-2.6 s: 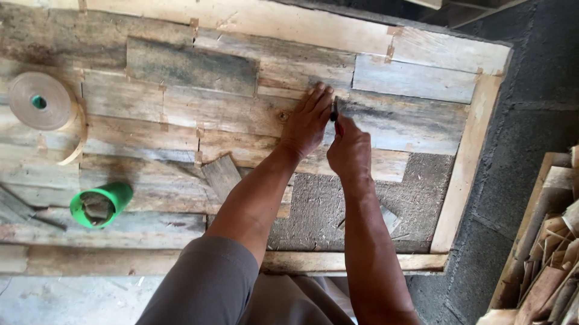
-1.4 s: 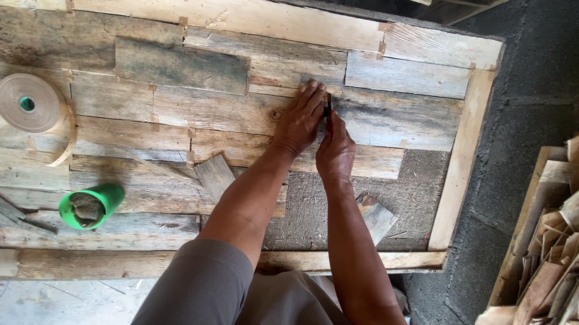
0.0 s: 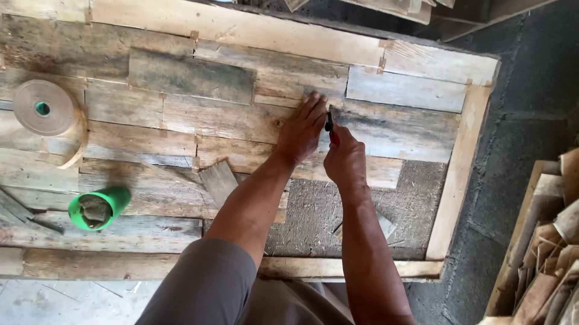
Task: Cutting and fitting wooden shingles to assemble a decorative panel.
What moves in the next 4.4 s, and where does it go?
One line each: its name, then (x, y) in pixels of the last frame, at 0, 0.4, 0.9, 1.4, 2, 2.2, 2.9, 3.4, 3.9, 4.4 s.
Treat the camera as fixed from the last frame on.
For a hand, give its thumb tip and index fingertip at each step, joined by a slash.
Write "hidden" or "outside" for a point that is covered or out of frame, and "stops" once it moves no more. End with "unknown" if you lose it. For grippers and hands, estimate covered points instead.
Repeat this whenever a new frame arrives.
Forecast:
red utility knife: (333, 133) (363, 134) (361, 113) (358, 113) (353, 112) (354, 111) (361, 112) (365, 112) (372, 115) (370, 134)
left hand: (317, 123)/(325, 106) (314, 124)/(323, 113) (316, 129)/(330, 113) (316, 129)/(332, 114) (315, 128)/(331, 113) (317, 128)/(331, 113) (315, 130)/(330, 113) (317, 131)/(328, 112) (315, 129)/(331, 112) (314, 124)/(313, 102)
right hand: (334, 141)/(331, 126) (365, 142)/(366, 129) (375, 109)/(367, 110) (375, 111)/(364, 108) (378, 121)/(363, 106) (381, 119)/(363, 105) (388, 120)/(370, 107) (395, 121)/(373, 108) (395, 114)/(375, 107) (386, 136)/(371, 128)

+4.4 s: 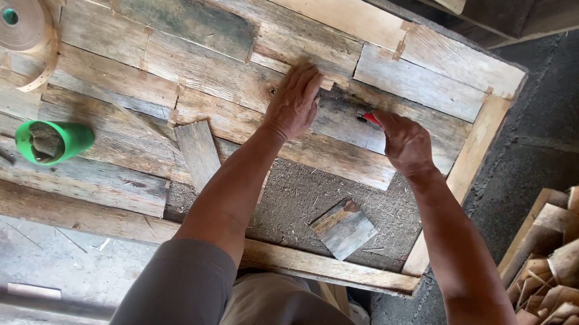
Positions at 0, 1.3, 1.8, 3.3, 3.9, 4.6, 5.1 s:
red utility knife: (373, 119) (330, 84) (335, 85) (351, 94) (366, 152) (352, 193) (352, 193)
left hand: (315, 97)/(319, 71) (318, 91)/(301, 53) (317, 91)/(303, 54) (313, 93)/(309, 73) (316, 91)/(312, 70) (313, 85)/(313, 59) (308, 82)/(306, 48)
right hand: (389, 124)/(375, 113) (354, 93)/(341, 80) (363, 99)/(348, 81) (379, 107)/(359, 87) (376, 154)/(366, 151) (456, 168)/(455, 160) (469, 131)/(467, 121)

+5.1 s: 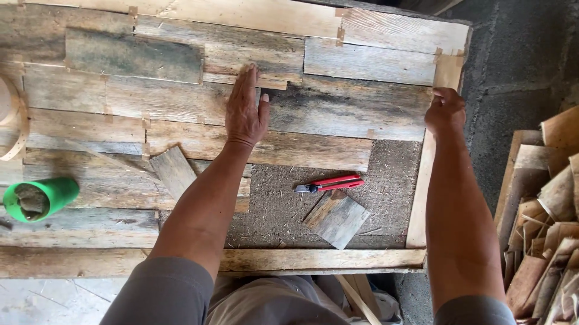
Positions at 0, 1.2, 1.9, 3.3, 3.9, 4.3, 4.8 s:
long gray wooden shingle with dark stain: (348, 108) (343, 109) (344, 110) (380, 164) (282, 172) (196, 177) (197, 216)
left hand: (264, 93)/(251, 64) (265, 98)/(247, 67) (267, 97)/(245, 66) (267, 90)/(248, 58) (194, 147)/(224, 134) (188, 165)/(180, 160) (200, 187)/(200, 173)
right hand: (438, 98)/(434, 90) (440, 93)/(430, 88) (442, 90)/(432, 84) (468, 186)/(481, 175) (347, 232)/(357, 227) (267, 228)/(274, 216) (260, 159)/(260, 153)

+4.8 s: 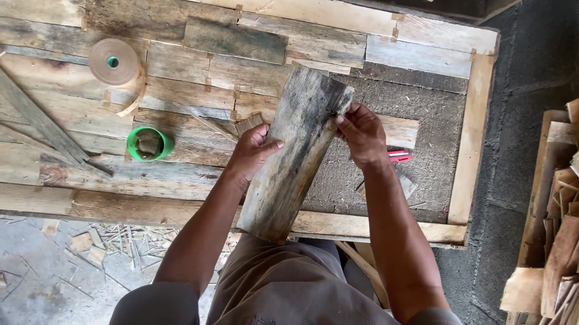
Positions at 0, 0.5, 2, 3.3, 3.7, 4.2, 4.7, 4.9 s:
left hand: (283, 145)/(284, 133) (283, 143)/(284, 130) (280, 157)/(279, 148) (277, 149)/(276, 138) (305, 132)/(253, 98) (322, 135)/(267, 93) stops
right hand: (338, 118)/(339, 112) (339, 113)/(341, 111) (336, 108)/(331, 104) (333, 125)/(328, 130) (328, 123)/(325, 131) (335, 113)/(327, 123) stops

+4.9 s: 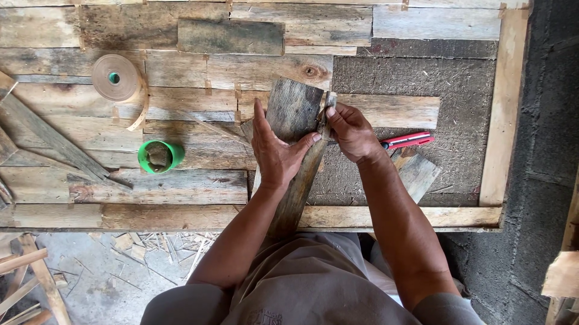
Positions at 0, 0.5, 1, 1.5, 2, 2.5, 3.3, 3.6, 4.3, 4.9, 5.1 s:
long gray wooden shingle with dark stain: (292, 158) (292, 159) (291, 162) (286, 159) (284, 157) (289, 160) (292, 144) (293, 141) (302, 149) (302, 157) (300, 158)
left hand: (319, 136)/(254, 99) (318, 136)/(253, 100) (317, 137)/(252, 100) (310, 134)/(246, 99) (301, 131)/(247, 100) (317, 140)/(255, 99) (329, 134)/(260, 73) (337, 140)/(278, 68) (309, 133)/(301, 117) (300, 129)/(291, 126) (299, 131)/(291, 124)
right hand: (328, 109)/(319, 118) (324, 109)/(319, 122) (326, 109)/(320, 116) (341, 110)/(332, 113) (335, 134)/(330, 133) (325, 137)/(325, 144) (343, 131)/(342, 133) (344, 140)/(347, 143) (351, 131)/(346, 123) (348, 129)/(344, 115) (346, 128)/(341, 123)

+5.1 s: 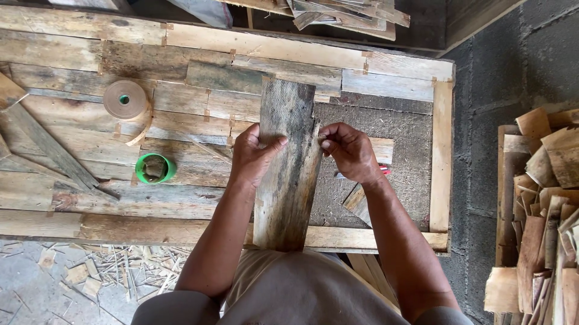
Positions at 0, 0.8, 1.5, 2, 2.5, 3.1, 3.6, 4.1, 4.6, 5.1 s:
long gray wooden shingle with dark stain: (286, 163) (292, 165) (292, 167) (293, 169) (298, 171) (297, 171) (289, 169) (289, 171) (285, 169) (283, 167)
left hand: (287, 139)/(280, 134) (294, 143)/(285, 140) (294, 144)/(284, 142) (297, 147)/(288, 145) (299, 154)/(295, 143) (298, 152)/(294, 141) (291, 146)/(283, 143) (291, 149)/(283, 147) (286, 144)/(280, 142) (282, 140)/(277, 135)
right hand: (324, 142)/(320, 137) (324, 129)/(324, 120) (328, 131)/(325, 124) (325, 120)/(326, 124) (332, 127)/(332, 125) (321, 141)/(318, 120) (315, 140)/(319, 124) (314, 142)/(317, 131) (309, 142)/(307, 127) (315, 141)/(314, 133)

